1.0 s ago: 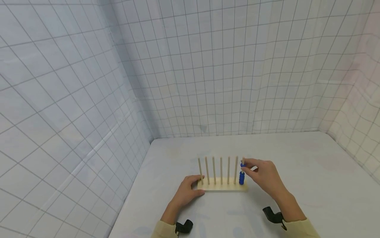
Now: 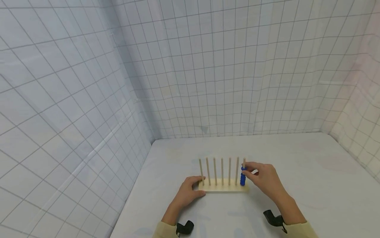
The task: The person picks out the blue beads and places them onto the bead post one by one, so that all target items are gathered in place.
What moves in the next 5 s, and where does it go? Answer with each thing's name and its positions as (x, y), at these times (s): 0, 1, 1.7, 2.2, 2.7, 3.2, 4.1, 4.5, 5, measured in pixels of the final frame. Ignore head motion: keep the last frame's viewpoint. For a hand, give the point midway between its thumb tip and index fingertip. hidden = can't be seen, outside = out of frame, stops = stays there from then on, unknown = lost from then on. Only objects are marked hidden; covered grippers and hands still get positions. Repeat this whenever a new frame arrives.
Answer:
right hand: (236, 169) (236, 171) (237, 173) (236, 172) (240, 169) (249, 166) (266, 174) (269, 175) (266, 178)

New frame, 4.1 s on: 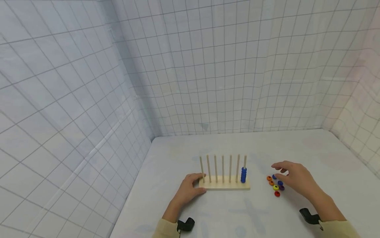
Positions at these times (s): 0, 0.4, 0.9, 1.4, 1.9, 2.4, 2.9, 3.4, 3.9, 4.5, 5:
blue bead: (274, 177) (274, 177) (273, 176) (272, 175) (273, 174) (273, 172) (272, 170) (269, 169) (267, 166) (264, 163) (261, 159)
right hand: (267, 171) (270, 173) (267, 175) (265, 176) (265, 175) (265, 173) (263, 172) (261, 170) (259, 167) (256, 164) (253, 161)

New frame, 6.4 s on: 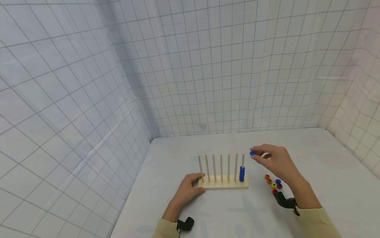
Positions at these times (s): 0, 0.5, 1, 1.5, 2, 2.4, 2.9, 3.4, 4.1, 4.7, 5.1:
blue bead: (253, 153) (250, 152) (247, 152) (245, 152) (244, 154) (244, 154) (244, 155) (244, 156) (244, 158) stops
right hand: (245, 154) (243, 154) (240, 153) (237, 154) (236, 154) (236, 156) (236, 157) (236, 158) (237, 159) stops

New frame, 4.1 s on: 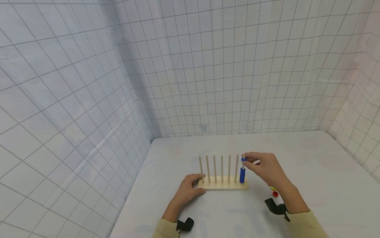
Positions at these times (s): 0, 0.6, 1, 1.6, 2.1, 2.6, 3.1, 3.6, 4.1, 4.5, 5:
blue bead: (244, 159) (244, 161) (243, 162) (244, 163) (243, 165) stops
right hand: (237, 160) (237, 161) (237, 162) (237, 163) (237, 166) stops

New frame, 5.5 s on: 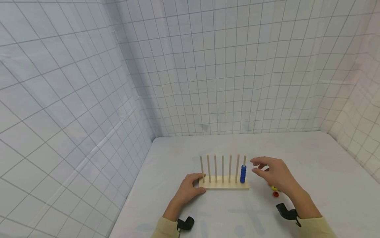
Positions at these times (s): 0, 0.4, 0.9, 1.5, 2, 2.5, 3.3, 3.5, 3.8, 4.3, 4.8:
blue bead: hidden hidden (278, 183) (278, 183) (279, 182) (279, 181) (280, 181) (281, 180) (281, 178) (280, 176) (276, 172)
right hand: (245, 166) (256, 169) (267, 174) (270, 179) (270, 181) (272, 181) (272, 182) (272, 181) (273, 180) (272, 178) (268, 174)

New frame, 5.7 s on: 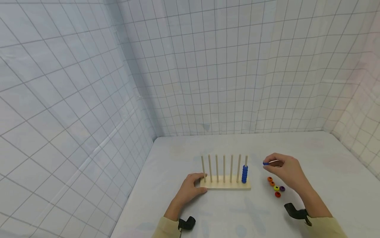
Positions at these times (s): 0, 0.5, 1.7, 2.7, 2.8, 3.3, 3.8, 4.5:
blue bead: (266, 163) (260, 159) (256, 154) (250, 152) (250, 152) (247, 154) stops
right hand: (258, 165) (252, 161) (247, 155) (241, 153) (241, 153) (239, 154) stops

